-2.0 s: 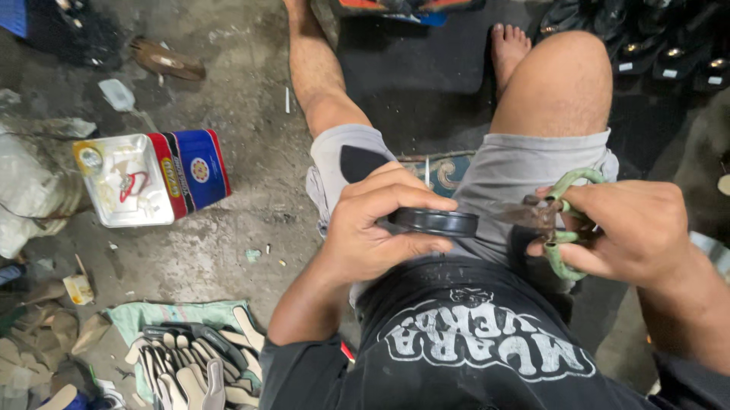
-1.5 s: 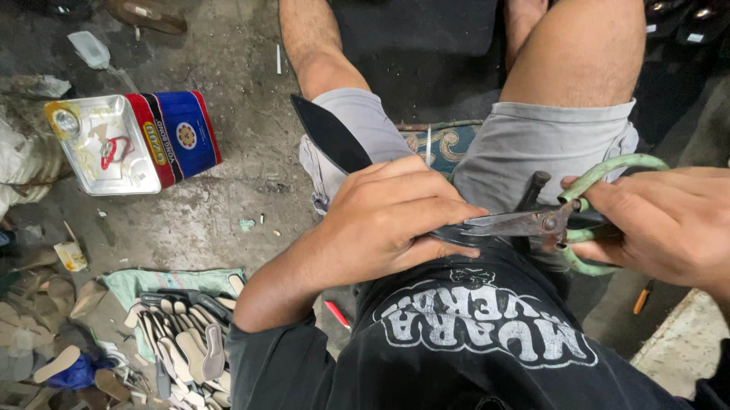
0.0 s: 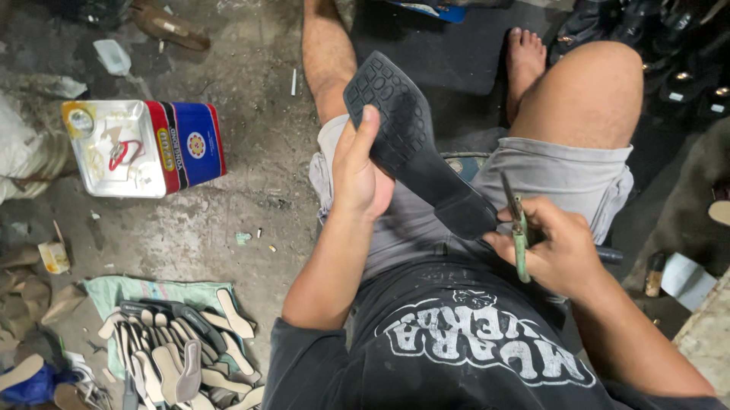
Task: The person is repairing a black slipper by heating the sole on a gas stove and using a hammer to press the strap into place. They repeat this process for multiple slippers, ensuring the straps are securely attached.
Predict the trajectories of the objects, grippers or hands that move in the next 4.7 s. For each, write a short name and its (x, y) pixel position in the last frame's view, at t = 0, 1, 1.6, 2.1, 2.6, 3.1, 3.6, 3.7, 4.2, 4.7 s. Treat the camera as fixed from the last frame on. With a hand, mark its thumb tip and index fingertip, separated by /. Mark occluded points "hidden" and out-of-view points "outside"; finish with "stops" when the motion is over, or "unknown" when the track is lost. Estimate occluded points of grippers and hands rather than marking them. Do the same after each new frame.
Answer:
black rubber sole: (420, 154) (445, 207) (426, 225) (359, 164) (444, 198) (406, 178) (406, 91) (400, 148) outside outside
green-handled scissors: (517, 228) (530, 225) (550, 240) (559, 250) (530, 86) outside outside stops
left hand: (368, 112)/(386, 93) (452, 216)/(444, 194) (463, 240)/(470, 219) (470, 246)/(475, 223) (426, 218)/(431, 200) (381, 180)/(384, 166) (364, 148)/outside (441, 221)/outside outside outside
right hand: (494, 240)/(509, 213) (516, 257)/(530, 209) (550, 265)/(579, 225) (585, 283)/(585, 233) unknown

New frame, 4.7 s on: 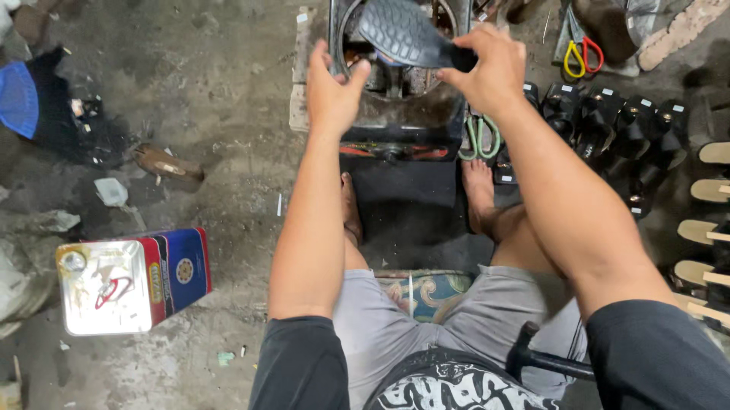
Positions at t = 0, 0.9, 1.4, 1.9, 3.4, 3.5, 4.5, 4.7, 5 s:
black rubber sole: (411, 38) (422, 113) (381, 58) (445, 92) (518, 255) stops
black strapped slipper with tan underside: hidden hidden hidden hidden (596, 149) (550, 145) (398, 47) (379, 36) (436, 51)
left hand: (365, 66)/(323, 44) (403, 145)/(397, 119) (363, 98)/(349, 85) (402, 146)/(391, 126) (464, 132)/(501, 118) (447, 123)/(494, 110) (473, 156)/(448, 133) (464, 157)/(442, 133) (461, 156)/(438, 125)
right hand: (437, 78)/(456, 47) (448, 129)/(441, 88) (462, 99)/(476, 41) unknown

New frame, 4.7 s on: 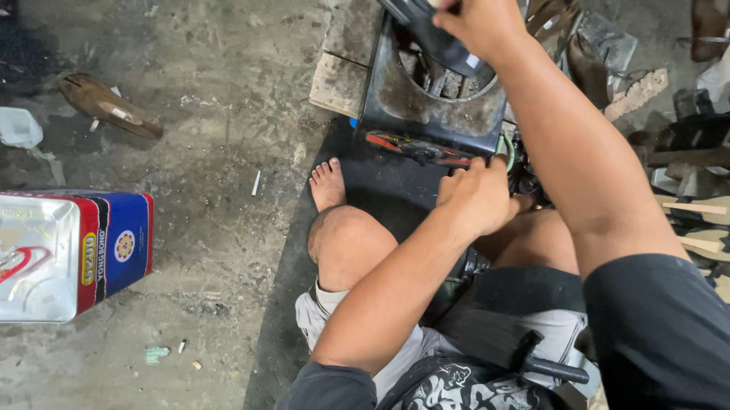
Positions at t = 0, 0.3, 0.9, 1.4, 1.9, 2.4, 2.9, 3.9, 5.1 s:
black rubber sole: (530, 289) (530, 289) (530, 289) (530, 289) (521, 287) (720, 345) (497, 367) (504, 370) (483, 355)
black strapped slipper with tan underside: (433, 32) (494, 73) (513, 221) (494, 262) (495, 360) (492, 361) (514, 358) (494, 349) (485, 344)
left hand: (522, 203)/(494, 168) (521, 203)/(493, 159) (508, 181)/(510, 158) (503, 219)/(497, 194) (490, 311)/(488, 270) (484, 311)/(482, 278) (500, 362)/(515, 312) (510, 393)/(521, 324) (488, 346)/(484, 306)
right hand: (447, 31)/(458, 21) (507, 81)/(514, 69) (564, 235)/(532, 228) (489, 330)/(491, 316) (585, 302)/(589, 288) outside (528, 368)/(521, 335) (523, 363)/(521, 331) (522, 395)/(515, 351)

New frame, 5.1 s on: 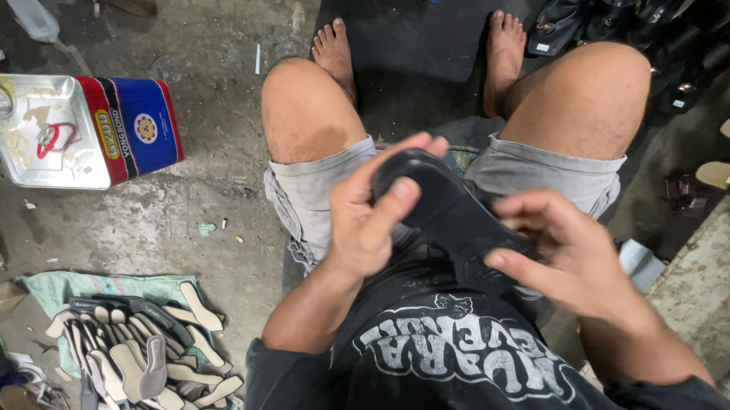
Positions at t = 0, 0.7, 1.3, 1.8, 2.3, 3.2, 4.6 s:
black rubber sole: (456, 222) (543, 199) (543, 196) (529, 221) (517, 232) (535, 267) (438, 203)
black strapped slipper with tan underside: (439, 199) (535, 166) (533, 160) (523, 197) (511, 212) (515, 238) (461, 176)
left hand: (419, 188)/(427, 146) (462, 254)/(447, 171) (480, 230)/(471, 173) (487, 245)/(479, 184) (477, 239)/(486, 211) (510, 288)/(510, 260) (427, 175)/(427, 162)
right hand: (496, 262)/(495, 214) (583, 183)/(604, 161) (572, 176)/(602, 164) (554, 220)/(569, 203) (541, 224)/(549, 209) (538, 274)/(555, 252) (482, 214)/(489, 202)

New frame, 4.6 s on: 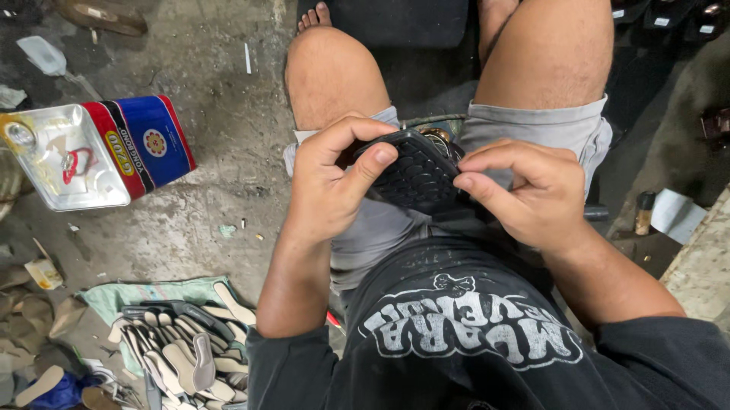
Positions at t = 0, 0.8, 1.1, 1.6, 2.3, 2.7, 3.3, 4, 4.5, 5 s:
black rubber sole: (413, 177) (475, 120) (483, 106) (531, 93) (538, 117) (488, 122) (483, 127) (524, 121) (658, 232) (626, 198)
black strapped slipper with tan underside: (431, 146) (455, 147) (486, 117) (520, 115) (542, 134) (488, 143) (485, 142) (521, 131) (630, 251) (598, 238)
left hand: (392, 150)/(392, 136) (382, 114)/(354, 81) (528, 142)/(539, 86) (528, 100)/(523, 85) (548, 146)/(548, 125) (542, 151)/(554, 134) (557, 154)/(536, 147) (543, 150)/(531, 120) (603, 251)/(632, 204) (561, 296)/(574, 240)
right hand: (463, 181)/(469, 168) (540, 140)/(574, 91) (540, 128)/(584, 71) (574, 101)/(591, 85) (560, 143)/(579, 106) (538, 156)/(560, 116) (559, 161)/(558, 130) (579, 147)/(573, 113) (720, 302)/outside (592, 300)/(623, 255)

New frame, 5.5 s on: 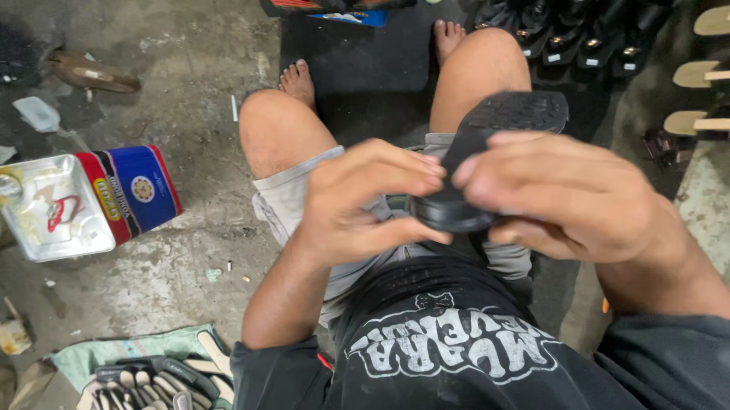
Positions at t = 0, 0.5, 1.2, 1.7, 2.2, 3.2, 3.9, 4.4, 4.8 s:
black rubber sole: (485, 148) (396, 196) (408, 222) (404, 213) (409, 218) (432, 189) (463, 157) (484, 135) (463, 132)
black strapped slipper with tan underside: (473, 188) (406, 222) (421, 241) (417, 234) (420, 238) (446, 210) (464, 178) (479, 157) (438, 144)
black-handled hammer: (538, 230) (552, 230) (515, 259) (519, 243) (521, 250) (583, 242) (595, 162) (608, 160) (509, 226)
left hand: (435, 235)/(417, 180) (357, 193)/(354, 152) (431, 252)/(405, 200) (430, 243)/(404, 196) (425, 240)/(411, 196) (405, 219)/(371, 183) (411, 188)/(421, 159) (420, 178)/(421, 158) (441, 222)/(386, 133)
right hand: (503, 225)/(504, 174) (549, 240)/(540, 203) (454, 244)/(459, 230) (456, 238)/(448, 224) (459, 241)/(458, 230) (509, 218)/(507, 198) (561, 146)/(556, 137) (574, 153)/(556, 132) (462, 227)/(476, 185)

